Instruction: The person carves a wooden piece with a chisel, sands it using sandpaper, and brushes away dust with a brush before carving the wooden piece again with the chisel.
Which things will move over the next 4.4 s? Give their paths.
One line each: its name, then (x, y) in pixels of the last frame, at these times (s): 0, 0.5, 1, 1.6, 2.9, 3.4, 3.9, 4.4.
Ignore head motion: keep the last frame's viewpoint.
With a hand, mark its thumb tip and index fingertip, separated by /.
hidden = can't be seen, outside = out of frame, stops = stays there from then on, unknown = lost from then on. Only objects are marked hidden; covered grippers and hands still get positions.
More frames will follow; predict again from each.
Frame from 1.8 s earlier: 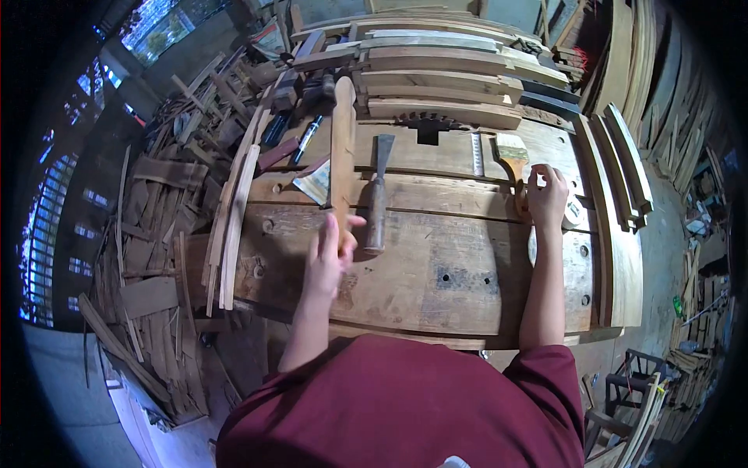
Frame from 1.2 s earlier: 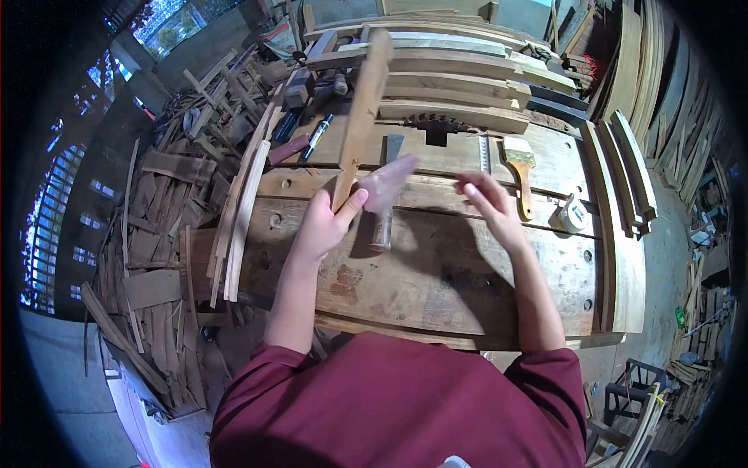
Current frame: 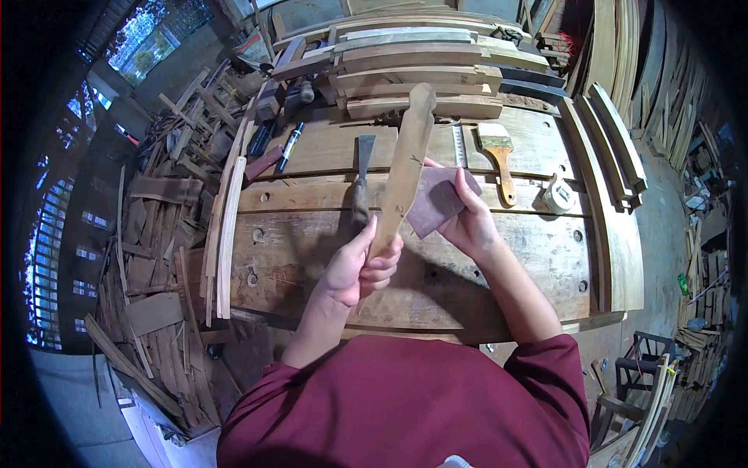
flat carved wooden piece: (404, 175) (448, 198) (434, 210) (431, 209) (429, 204) (407, 196) (400, 191) (415, 200)
purple sandpaper sheet: (438, 199) (436, 192) (456, 186) (472, 180) (459, 181) (425, 204) (414, 214) (453, 186)
left hand: (373, 217)/(391, 251) (409, 242)/(399, 246) (391, 247)/(382, 246) (386, 244)/(378, 243) (390, 236)/(381, 232) (364, 231)/(372, 259) (363, 225)/(381, 247) (374, 247)/(368, 251)
right hand: (464, 168)/(422, 161) (480, 175)/(443, 166) (485, 170)/(452, 160) (506, 162)/(468, 151) (491, 167)/(455, 157) (450, 179)/(422, 178) (437, 189)/(407, 189) (492, 161)/(447, 155)

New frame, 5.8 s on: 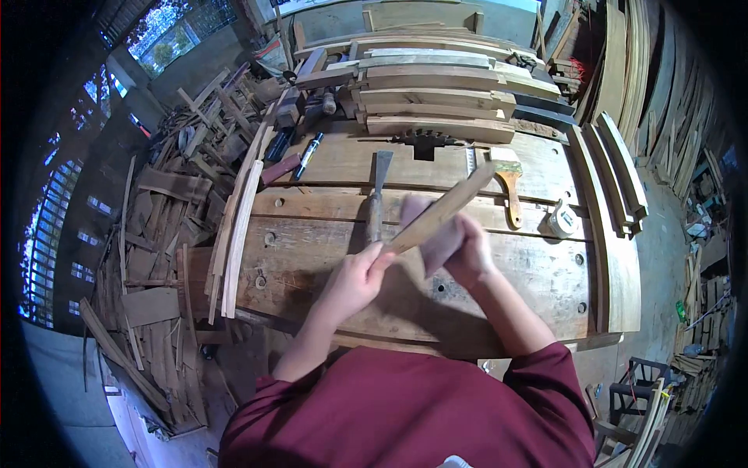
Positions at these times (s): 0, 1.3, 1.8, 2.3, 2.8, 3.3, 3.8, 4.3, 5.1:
flat carved wooden piece: (438, 212) (412, 229) (447, 207) (447, 212) (440, 218) (452, 219) (451, 229) (469, 233) (466, 237)
purple sandpaper sheet: (434, 232) (444, 220) (421, 244) (448, 221) (473, 203) (424, 230) (443, 220) (432, 224) (448, 220)
left hand: (391, 255)/(385, 251) (375, 272)/(366, 273) (403, 253)/(390, 258) (401, 256)/(386, 263) (394, 260)/(381, 266) (398, 248)/(390, 254) (403, 250)/(374, 261) (419, 250)/(389, 261) (415, 250)/(393, 253)
right hand: (457, 210)/(430, 207) (465, 200)/(441, 196) (445, 217)/(423, 217) (476, 200)/(450, 193) (500, 187)/(472, 179) (453, 210)/(425, 209) (470, 200)/(436, 201) (469, 205)/(436, 212) (479, 202)/(444, 208)

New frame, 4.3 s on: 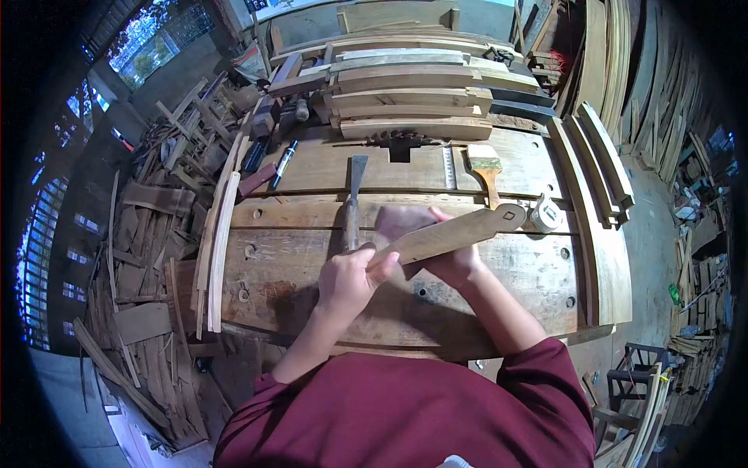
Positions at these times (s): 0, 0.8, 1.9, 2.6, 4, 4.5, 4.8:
flat carved wooden piece: (446, 235) (443, 240) (444, 242) (442, 245) (414, 213) (421, 209) (414, 212)
purple sandpaper sheet: (408, 228) (424, 224) (406, 231) (404, 234) (420, 222) (434, 208) (443, 204)
left hand: (395, 257)/(366, 268) (390, 257)/(369, 261) (392, 259)/(374, 268) (389, 261)/(371, 267) (370, 254)/(359, 265) (375, 247)/(358, 260) (369, 248)/(356, 257)
right hand: (445, 207)/(412, 216) (455, 203)/(419, 211) (434, 213)/(401, 227) (435, 208)/(397, 215) (452, 196)/(414, 195) (468, 187)/(427, 184) (475, 182)/(436, 179)

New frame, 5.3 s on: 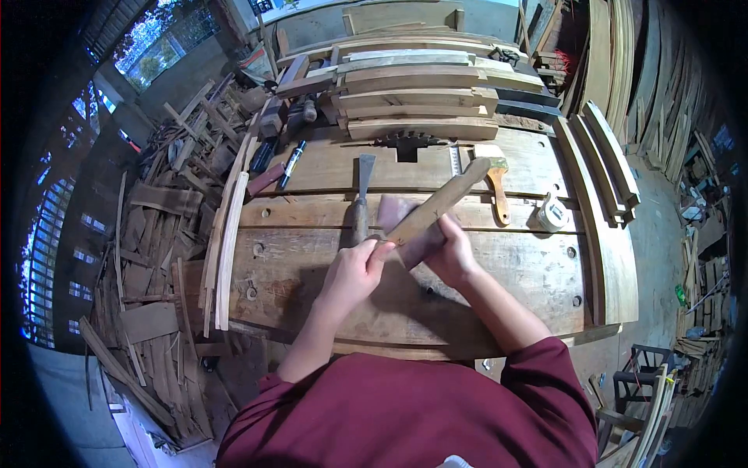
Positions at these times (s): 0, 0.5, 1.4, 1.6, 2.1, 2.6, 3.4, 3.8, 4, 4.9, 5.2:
flat carved wooden piece: (435, 206) (427, 208) (418, 213) (431, 207) (414, 215) (406, 221) (411, 224) (412, 233) (437, 236) (419, 236) (419, 237)
purple sandpaper sheet: (410, 230) (425, 221) (452, 199) (412, 229) (459, 194) (453, 199) (465, 189) (447, 202) (412, 222) (443, 206) (432, 211)
left hand: (388, 247)/(379, 251) (382, 247)/(369, 256) (371, 249)/(362, 256) (382, 245)/(369, 253) (367, 251)/(361, 256) (362, 255)/(353, 262) (371, 251)/(343, 264) (370, 256)/(346, 268) (396, 255)/(368, 262) (375, 252)/(349, 262) (373, 252)/(351, 260)
right hand: (443, 206)/(419, 201) (458, 193)/(423, 192) (488, 181)/(449, 173) (446, 202)/(415, 202) (495, 178)/(451, 173) (490, 179)/(448, 174) (493, 179)/(460, 172) (478, 186)/(438, 185) (442, 206)/(406, 220) (473, 189)/(434, 195) (460, 195)/(424, 204)

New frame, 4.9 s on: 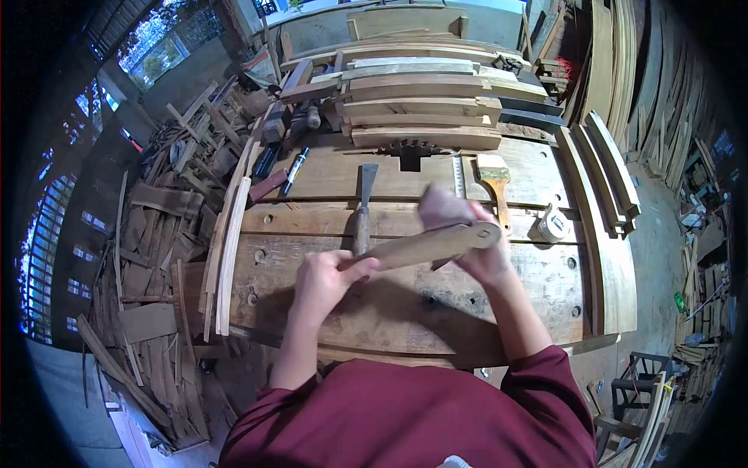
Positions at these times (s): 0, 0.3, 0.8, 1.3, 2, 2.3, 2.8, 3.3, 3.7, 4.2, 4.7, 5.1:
flat carved wooden piece: (422, 247) (422, 248) (405, 243) (405, 246) (400, 244) (402, 256) (377, 242) (406, 234) (420, 247) (415, 241) (411, 242) (405, 242)
purple sandpaper sheet: (446, 218) (435, 222) (468, 212) (450, 217) (469, 213) (470, 218) (458, 211) (452, 206) (460, 203) (459, 199) (457, 201) (453, 205)
left hand: (378, 263)/(351, 271) (376, 263)/(353, 269) (358, 260)/(329, 275) (357, 260)/(329, 275) (354, 258)/(322, 273) (356, 265)/(326, 282) (335, 263)/(303, 282) (375, 281)/(365, 272) (383, 287)/(386, 278) (385, 282)/(377, 267) (383, 283)/(369, 263) (374, 285)/(360, 264)
right hand: (477, 202)/(437, 207) (464, 207)/(427, 215) (495, 194)/(457, 194) (479, 201)/(439, 206) (499, 194)/(458, 192) (495, 197)/(465, 197) (482, 198)/(463, 193) (473, 200)/(452, 188) (461, 205)/(460, 187) (458, 206)/(457, 190) stops

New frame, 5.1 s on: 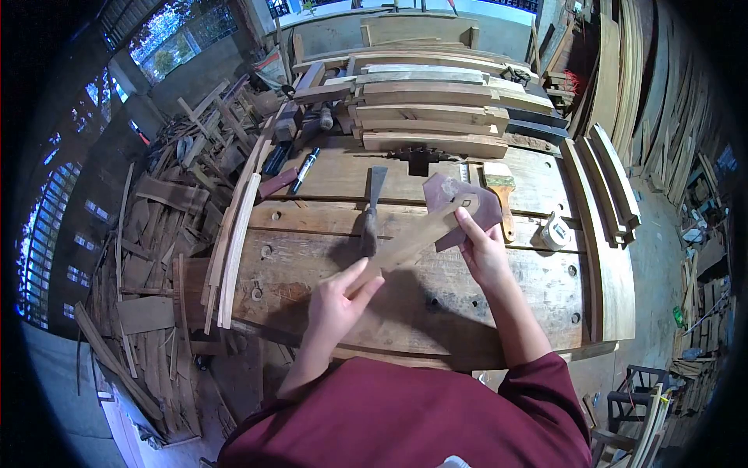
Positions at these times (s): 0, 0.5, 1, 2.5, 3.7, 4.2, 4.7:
flat carved wooden piece: (413, 242) (414, 240) (416, 243) (418, 237) (377, 225) (388, 234) (394, 229)
purple sandpaper sheet: (460, 208) (467, 211) (463, 206) (467, 209) (442, 218) stops
left hand: (381, 283)/(368, 262) (382, 282)/(366, 260) (382, 288)/(368, 265) (388, 279)/(374, 258) (335, 271)/(338, 264) (356, 280)/(345, 276) (355, 274)/(351, 275)

